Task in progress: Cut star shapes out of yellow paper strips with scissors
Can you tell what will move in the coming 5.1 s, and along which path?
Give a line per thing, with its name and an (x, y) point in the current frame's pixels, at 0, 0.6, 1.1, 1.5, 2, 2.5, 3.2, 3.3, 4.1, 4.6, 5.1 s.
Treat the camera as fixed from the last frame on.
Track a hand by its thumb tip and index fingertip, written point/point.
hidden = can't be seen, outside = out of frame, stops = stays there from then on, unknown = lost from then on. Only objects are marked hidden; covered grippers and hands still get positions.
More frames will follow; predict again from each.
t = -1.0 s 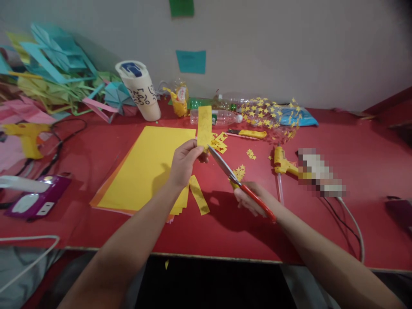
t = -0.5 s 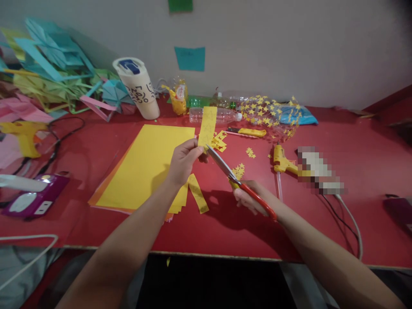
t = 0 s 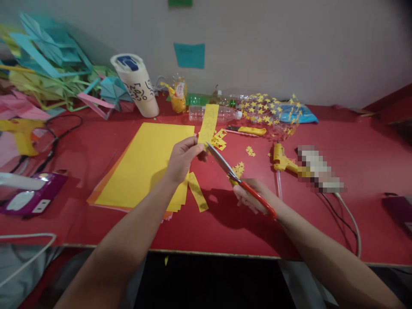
yellow paper strip with star outlines: (208, 125) (220, 128) (221, 130) (221, 133) (221, 133) (217, 127) (208, 122) (208, 122) (209, 123) (225, 139) (222, 133)
left hand: (204, 146)/(206, 151) (203, 145)/(206, 152) (203, 147)/(204, 153) (202, 147)/(202, 154) (202, 148)/(202, 154) (201, 147)/(203, 156) (208, 150)/(209, 159) (208, 150)/(209, 159) (207, 150)/(209, 159) (200, 142)/(202, 151) (199, 141)/(200, 150)

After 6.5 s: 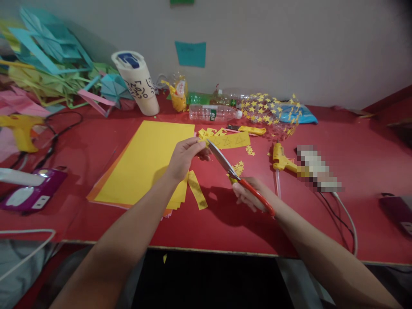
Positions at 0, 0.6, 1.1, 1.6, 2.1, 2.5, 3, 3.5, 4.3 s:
yellow paper strip with star outlines: (229, 141) (227, 156) (227, 156) (227, 158) (226, 158) (221, 158) (227, 142) (228, 141) (221, 139)

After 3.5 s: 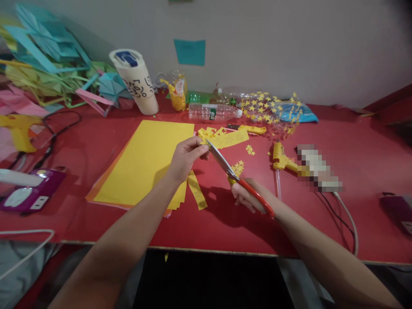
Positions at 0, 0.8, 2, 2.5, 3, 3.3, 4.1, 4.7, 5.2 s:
red and yellow handled scissors: (234, 177) (235, 177) (234, 176) (234, 175) (242, 167) (245, 166) (250, 164) (235, 174) (235, 177)
yellow paper strip with star outlines: (228, 140) (221, 139) (217, 138) (213, 157) (210, 175) stops
small yellow paper star: hidden hidden hidden (205, 143) (204, 152) hidden hidden (204, 141) (205, 143)
left hand: (208, 147)/(206, 153) (207, 147)/(207, 153) (208, 145)/(207, 150) (208, 146)/(207, 151) (204, 157)/(201, 161) (225, 186)/(223, 190) (231, 173)/(228, 177) (201, 143)/(201, 147) (202, 143)/(203, 147)
right hand: (227, 184)/(237, 197) (225, 184)/(238, 196) (222, 183)/(238, 195) (224, 183)/(239, 195) (231, 172)/(240, 186) (230, 181)/(236, 183) (235, 174)/(242, 181) (227, 189)/(238, 194) (230, 188)/(237, 195)

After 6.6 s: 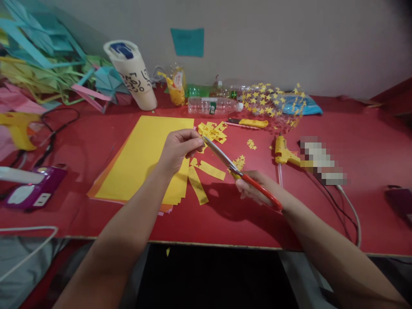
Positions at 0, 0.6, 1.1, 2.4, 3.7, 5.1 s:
red and yellow handled scissors: (237, 171) (237, 171) (237, 171) (236, 171) (250, 156) (243, 159)
small yellow paper star: (203, 140) (202, 140) (202, 140) (207, 140) (223, 156) hidden
left hand: (203, 141)/(201, 145) (201, 142)/(201, 146) (201, 142)/(200, 146) (206, 143)/(204, 150) (223, 158)/(220, 165) (210, 170)/(210, 167)
right hand: (229, 184)/(244, 191) (229, 183)/(246, 191) (229, 183)/(246, 191) (228, 183)/(240, 192) (233, 170)/(240, 174) (235, 167)/(252, 172)

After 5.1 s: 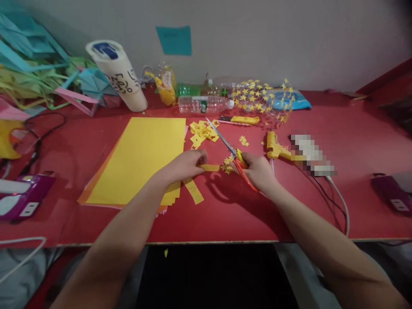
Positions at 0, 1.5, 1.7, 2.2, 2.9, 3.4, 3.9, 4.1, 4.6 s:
red and yellow handled scissors: (235, 156) (246, 152) (240, 155) (229, 165) stops
yellow paper strip with star outlines: (207, 167) (209, 161) (194, 142) (184, 142) stops
left hand: (203, 169)/(203, 166) (224, 163)/(221, 175) (204, 144)/(209, 154) (197, 138)/(203, 151) (197, 138)/(204, 153) (197, 139)/(203, 153) (197, 138)/(204, 154) (198, 139)/(204, 153) (198, 139)/(203, 148)
right hand: (228, 164)/(244, 168) (230, 164)/(237, 169) (228, 168)/(236, 174) (221, 179)/(234, 183) (219, 177)/(233, 185) (219, 178)/(232, 185) (218, 178)/(233, 185) (218, 179)/(234, 185) (220, 176)/(235, 181)

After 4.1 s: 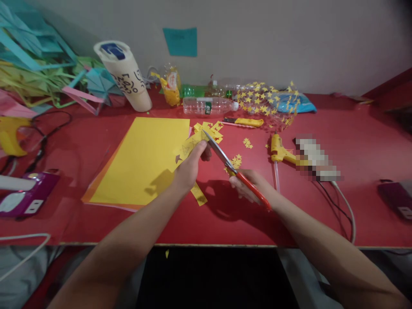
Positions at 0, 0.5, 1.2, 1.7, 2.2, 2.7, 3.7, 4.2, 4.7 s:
red and yellow handled scissors: (233, 167) (234, 166) (235, 166) (236, 168) (234, 167) (233, 169) (234, 167) (243, 159) (233, 168)
yellow paper strip with star outlines: (189, 146) (190, 144) (195, 151) (193, 151) (200, 155) (208, 155) (196, 150) (210, 133) (188, 131)
left hand: (203, 140)/(209, 155) (203, 140)/(208, 150) (202, 140)/(200, 147) (201, 140)/(197, 147) (204, 141)/(193, 153) (207, 142)/(198, 155) (201, 138)/(195, 147) (229, 158)/(225, 166) (199, 133)/(201, 146)
right hand: (223, 181)/(238, 188) (225, 178)/(239, 184) (226, 177)/(242, 183) (226, 178)/(240, 184) (227, 177)/(238, 187) (225, 177)/(236, 189) (226, 177)/(240, 187) (238, 163)/(240, 182) (224, 179)/(239, 188)

